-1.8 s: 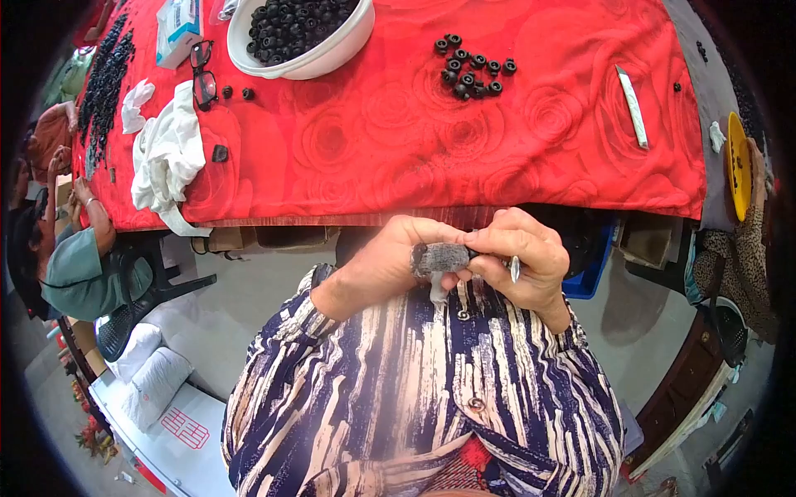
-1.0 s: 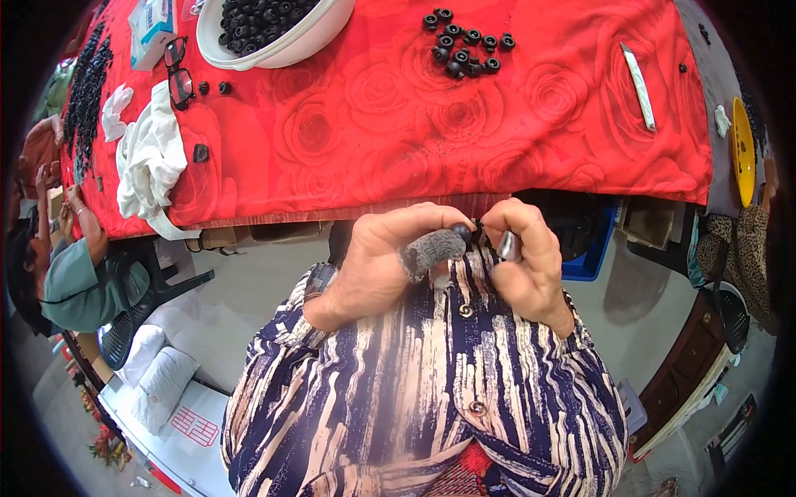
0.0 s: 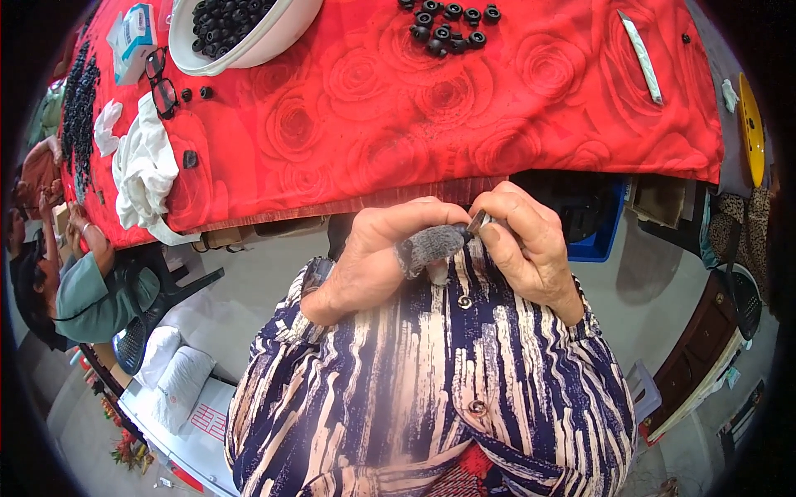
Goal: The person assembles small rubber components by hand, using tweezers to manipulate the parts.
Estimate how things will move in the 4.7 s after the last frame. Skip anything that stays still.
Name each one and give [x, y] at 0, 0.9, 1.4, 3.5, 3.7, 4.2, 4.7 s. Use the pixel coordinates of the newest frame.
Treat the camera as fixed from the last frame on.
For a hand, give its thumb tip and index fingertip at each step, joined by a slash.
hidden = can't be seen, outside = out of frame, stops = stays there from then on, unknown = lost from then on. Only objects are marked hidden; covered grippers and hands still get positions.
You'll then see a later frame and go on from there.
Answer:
small metal blade tool: [479, 222] [475, 242] [502, 212] [477, 223] [477, 225] [485, 241] [520, 247]
small black rubber grommet: [461, 232] [465, 237] [462, 210] [459, 230] [460, 231] [466, 231] [354, 133]
left hand: [447, 244]/[467, 224] [450, 244]/[471, 232] [455, 232]/[457, 201] [450, 242]/[465, 222] [448, 240]/[463, 221] [449, 233]/[463, 221] [341, 143]/[347, 119]
right hand: [481, 230]/[476, 210] [479, 250]/[479, 232] [460, 232]/[470, 200] [481, 231]/[481, 215] [480, 242]/[479, 223] [465, 240]/[468, 208] [481, 218]/[494, 216]

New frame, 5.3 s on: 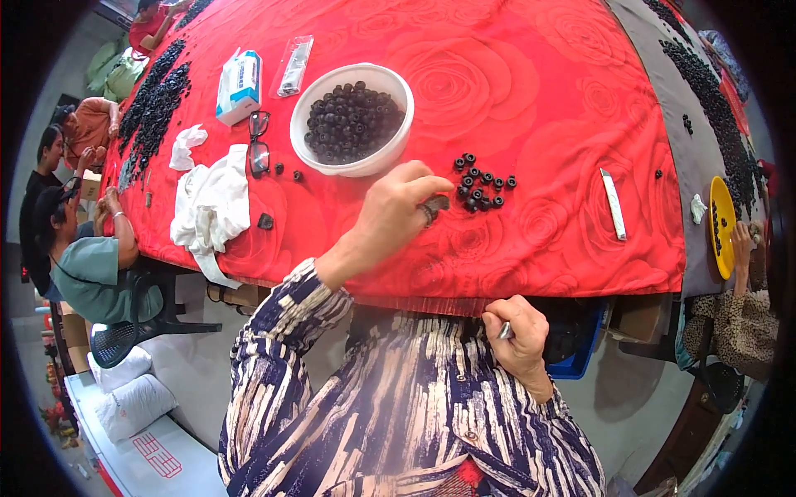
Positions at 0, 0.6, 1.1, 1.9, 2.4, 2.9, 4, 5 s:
small metal blade tool: [505, 331] [514, 325] [507, 323] [498, 351] [480, 322] [479, 323] [464, 347] [495, 358]
small black rubber grommet: [463, 193] [471, 207] [477, 313] [468, 323] [468, 326] [470, 327] [464, 308] [466, 337]
left hand: [433, 204]/[444, 185] [461, 219]/[467, 205] [464, 314]/[477, 307] [457, 330]/[471, 321] [457, 335]/[472, 325] [457, 332]/[473, 323] [451, 310]/[470, 301] [457, 341]/[468, 340]
right hand: [486, 315]/[493, 310] [491, 315]/[499, 306] [477, 320]/[482, 299] [470, 340]/[482, 326] [481, 328]/[481, 318] [481, 328]/[481, 319] [469, 352]/[463, 339] [459, 353]/[462, 329]

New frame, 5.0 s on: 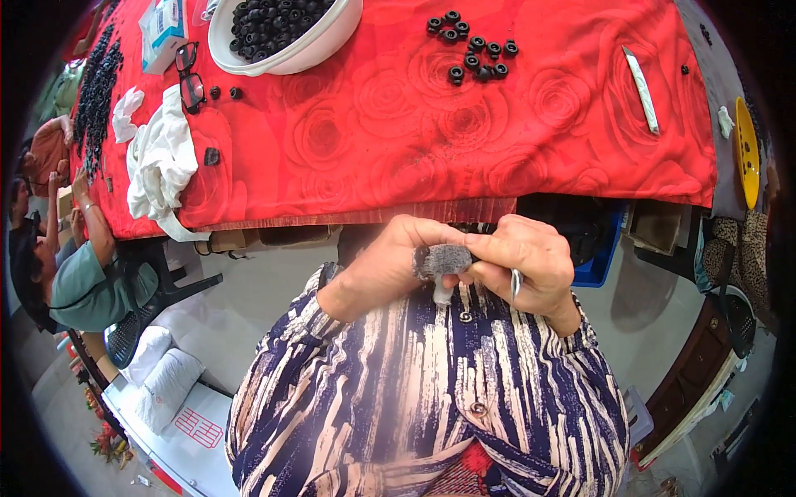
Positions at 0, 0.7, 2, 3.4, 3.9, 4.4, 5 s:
small metal blade tool: [515, 281] [492, 233] [500, 243] [490, 227] [488, 230] [488, 229] [486, 254]
small black rubber grommet: [474, 256] [473, 242] [486, 232] [477, 238] [475, 238] [476, 238] [472, 230]
left hand: [462, 260]/[477, 255] [461, 251]/[479, 236] [464, 239]/[477, 229] [456, 243]/[478, 229] [458, 246]/[478, 230] [457, 243]/[480, 228] [461, 235]/[475, 227]
right hand: [467, 275]/[467, 245] [493, 241]/[491, 229] [480, 250]/[482, 211] [495, 235]/[489, 217] [492, 237]/[488, 220] [491, 237]/[486, 220] [490, 257]/[484, 246]

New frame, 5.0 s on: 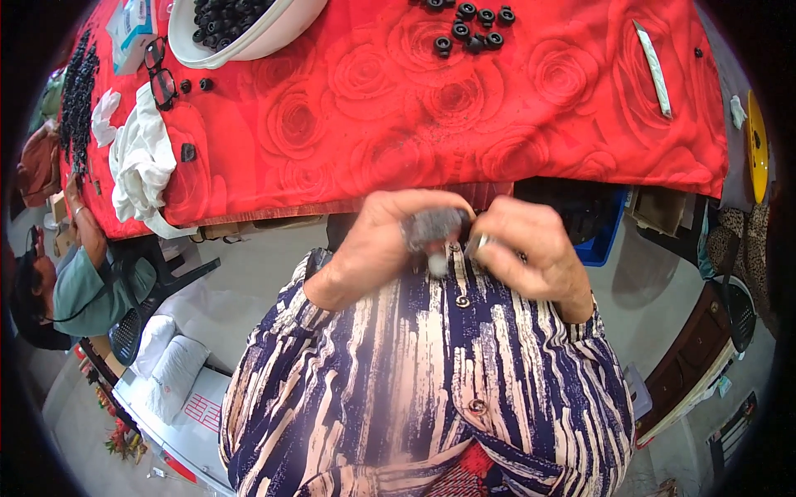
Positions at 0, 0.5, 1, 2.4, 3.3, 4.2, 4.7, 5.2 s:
small metal blade tool: [478, 244] [502, 257] [519, 218] [517, 248] [525, 294] [518, 235] [513, 273] [516, 267]
small black rubber grommet: [443, 46] [443, 46] [443, 46] [475, 234] [481, 252] [465, 214] [474, 248] [473, 240]
left hand: [450, 224]/[466, 214] [463, 211]/[475, 211] [199, 16]/outside [462, 235]/[476, 231] [464, 259]/[480, 241] [459, 238]/[457, 198] [456, 235]/[471, 239] [455, 235]/[472, 233]
right hand: [483, 247]/[476, 234] [467, 221]/[474, 204] [487, 191]/[495, 184] [470, 242]/[468, 215] [467, 263]/[483, 243] [462, 227]/[479, 198] [458, 265]/[473, 232] [459, 258]/[467, 224]

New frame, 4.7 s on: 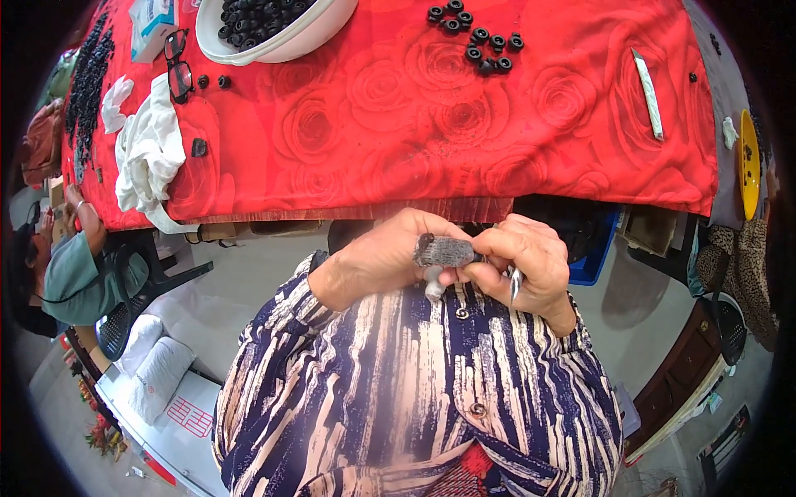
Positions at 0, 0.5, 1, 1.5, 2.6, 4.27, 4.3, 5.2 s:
small metal blade tool: [515, 282] [518, 275] [519, 291] [499, 245] [479, 246] [509, 302] [509, 303] [495, 249]
small black rubber grommet: [479, 257] [479, 249] [480, 243] [468, 240] [470, 242] [482, 245] [482, 246] [474, 247]
left hand: [461, 245]/[474, 249] [461, 244]/[477, 243] [463, 239]/[484, 231] [458, 242]/[475, 237] [457, 237]/[472, 238] [458, 244]/[491, 241] [458, 245]/[492, 241] [455, 264]/[476, 240]
right hand: [462, 273]/[478, 242] [463, 266]/[474, 233] [466, 257]/[485, 236] [492, 262]/[497, 233] [480, 253]/[480, 240] [471, 261]/[483, 243] [471, 261]/[484, 243] [492, 260]/[494, 237]

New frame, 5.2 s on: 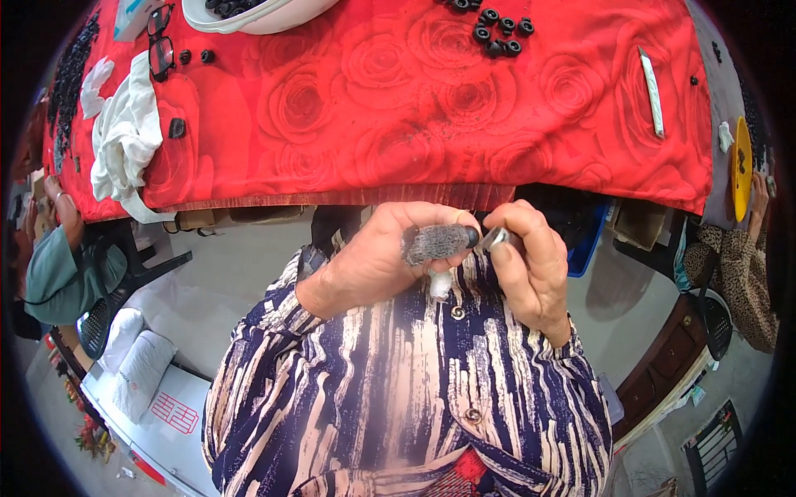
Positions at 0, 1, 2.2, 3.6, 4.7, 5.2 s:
small metal blade tool: [494, 239] [477, 233] [493, 278] [538, 227] [529, 272] [520, 262]
small black rubber grommet: [471, 236] [467, 240] [460, 204] hidden hidden hidden
small black rubber grommet: [481, 35] [481, 35] [481, 35] [471, 58] [483, 240] [473, 218]
left hand: [453, 254]/[474, 229] [447, 234]/[468, 226] [432, 197]/[454, 193] [463, 74]/[470, 67] [466, 242]/[485, 231] [460, 230]/[476, 217]
right hand: [491, 250]/[493, 226] [479, 241]/[480, 221] [469, 229]/[475, 224] [507, 199]/[520, 188] [475, 249]/[487, 224] [475, 247]/[495, 221]

